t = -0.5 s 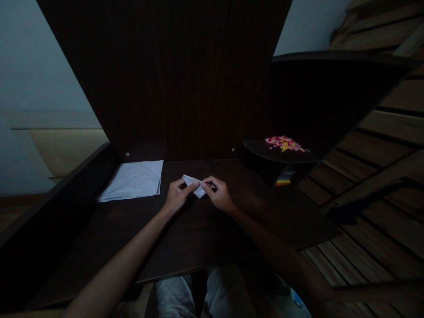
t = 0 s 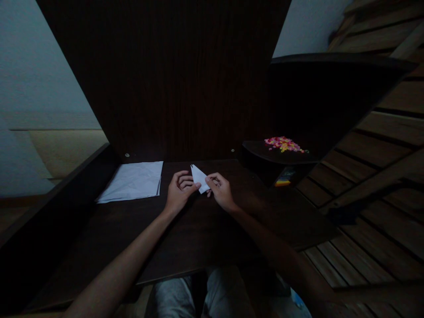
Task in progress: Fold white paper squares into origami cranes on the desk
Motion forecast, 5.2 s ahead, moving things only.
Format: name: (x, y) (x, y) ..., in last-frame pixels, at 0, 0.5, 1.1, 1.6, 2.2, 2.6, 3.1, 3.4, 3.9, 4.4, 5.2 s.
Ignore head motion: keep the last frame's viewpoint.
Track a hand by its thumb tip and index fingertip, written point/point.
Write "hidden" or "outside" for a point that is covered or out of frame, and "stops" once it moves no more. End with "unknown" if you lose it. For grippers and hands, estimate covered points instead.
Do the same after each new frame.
partly folded white origami paper: (200, 180) (198, 181) (201, 186) (201, 190) (198, 192) (199, 194) (198, 197) (197, 194) (198, 197) (203, 193) (202, 192)
left hand: (200, 185)/(191, 173) (196, 182)/(194, 174) (198, 185)/(201, 178) (201, 187)/(202, 180) (199, 185)/(199, 182) (201, 186)/(202, 184) stops
right hand: (206, 179)/(207, 181) (203, 182)/(204, 184) (204, 181)/(205, 184) (203, 181)/(204, 184) (203, 182)/(205, 181) (204, 181)/(205, 185) (202, 182)/(201, 187) (200, 186)/(202, 186) (202, 184)/(202, 187) (208, 177)/(208, 182) (200, 186)/(204, 185)

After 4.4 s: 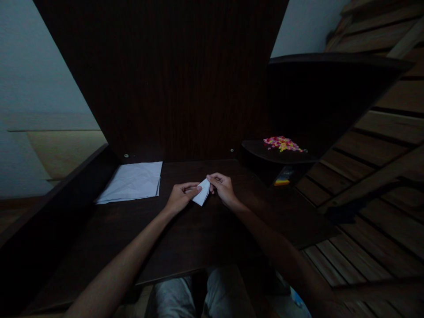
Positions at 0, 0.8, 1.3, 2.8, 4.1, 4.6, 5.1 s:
partly folded white origami paper: (202, 193) (201, 192) (202, 194) (200, 182) (198, 180) (195, 177) (195, 177)
left hand: (203, 189)/(202, 185) (201, 187)/(200, 187) (203, 188)/(202, 188) (200, 185)/(200, 184) (197, 182)/(198, 182) (193, 181)/(194, 180) (192, 180)/(194, 181)
right hand: (207, 177)/(207, 182) (199, 186)/(204, 185) (206, 178)/(208, 187) (204, 180)/(205, 184) (201, 182)/(204, 187) (199, 185)/(201, 188) (199, 184)/(201, 190)

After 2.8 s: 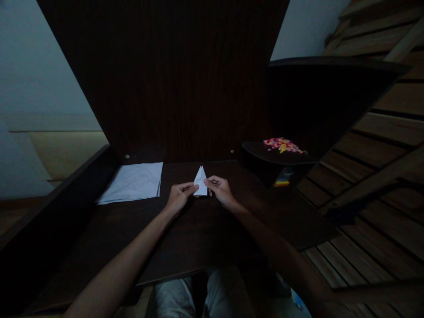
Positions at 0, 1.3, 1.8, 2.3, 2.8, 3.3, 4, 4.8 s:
partly folded white origami paper: (201, 183) (198, 180) (195, 178) (195, 178) (195, 179) (196, 179) (199, 177) (193, 178)
left hand: (201, 186)/(201, 185) (197, 183)/(198, 183) (194, 182)/(194, 181) (193, 181)/(195, 182) (192, 181)/(195, 184) (193, 181)/(196, 189) (201, 186)/(200, 183) (200, 187)/(198, 184)
right hand: (204, 181)/(205, 185) (202, 183)/(204, 188) (199, 185)/(202, 189) (200, 185)/(202, 191) (198, 187)/(200, 193) (199, 186)/(202, 192) (204, 179)/(205, 189) (208, 179)/(206, 184)

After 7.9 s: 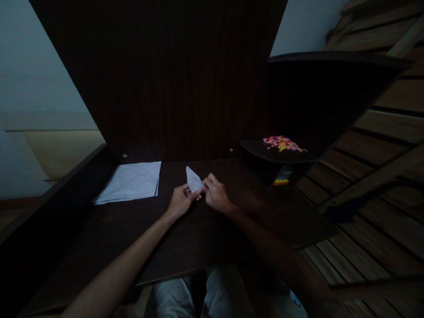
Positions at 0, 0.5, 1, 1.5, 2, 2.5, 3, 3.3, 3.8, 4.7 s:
left hand: (203, 191)/(201, 189) (202, 190)/(198, 184) (196, 187)/(195, 183) (199, 188)/(198, 184) (197, 186)/(195, 181) (197, 186)/(194, 182) (193, 183)/(195, 172) (200, 189)/(201, 185) (198, 189)/(197, 183) (197, 185)/(195, 189)
right hand: (205, 187)/(202, 190) (203, 187)/(201, 187) (204, 188)/(197, 190) (207, 188)/(198, 189) (206, 188)/(197, 187) (205, 189)/(198, 189) (212, 188)/(204, 185) (210, 186)/(204, 186) (206, 188)/(200, 185) (200, 184)/(203, 179)

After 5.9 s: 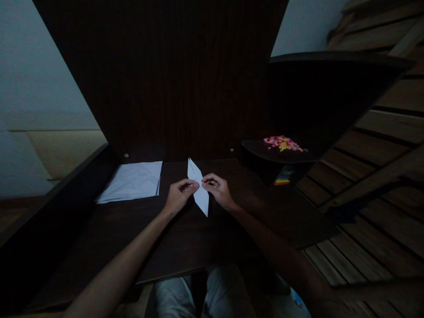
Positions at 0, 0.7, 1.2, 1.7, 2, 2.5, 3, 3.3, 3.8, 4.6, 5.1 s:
partly folded white origami paper: (199, 186) (199, 185) (200, 186) (199, 186) (201, 186) (200, 186) (194, 176) (195, 178) (197, 181) (199, 183) (199, 185)
left hand: (198, 185)/(198, 186) (198, 188)/(198, 182) (198, 187)/(197, 181) (198, 188)/(199, 182) (195, 195)/(200, 184) (201, 191)/(199, 183) (197, 183)/(196, 187) (198, 186)/(187, 168) (196, 184)/(198, 182) (197, 183)/(200, 183) (198, 184)/(198, 177)

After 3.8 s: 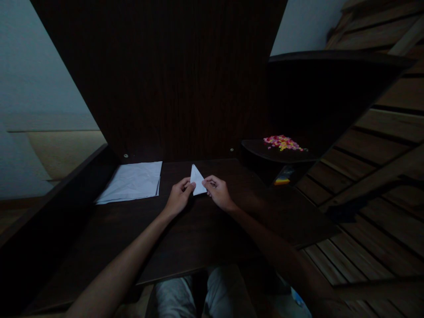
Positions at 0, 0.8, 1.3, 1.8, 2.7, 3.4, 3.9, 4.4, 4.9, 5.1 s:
partly folded white origami paper: (197, 181) (199, 183) (199, 185) (200, 190) (199, 190) (201, 195) (199, 197) (197, 186) stops
right hand: (203, 182)/(204, 185) (204, 180)/(204, 183) (202, 181)/(205, 185) (201, 183)/(197, 181) (202, 183)/(199, 176) (201, 183)/(200, 182) (201, 181)/(202, 182) (207, 176)/(208, 178) (203, 179)/(205, 187) (204, 177)/(206, 187)

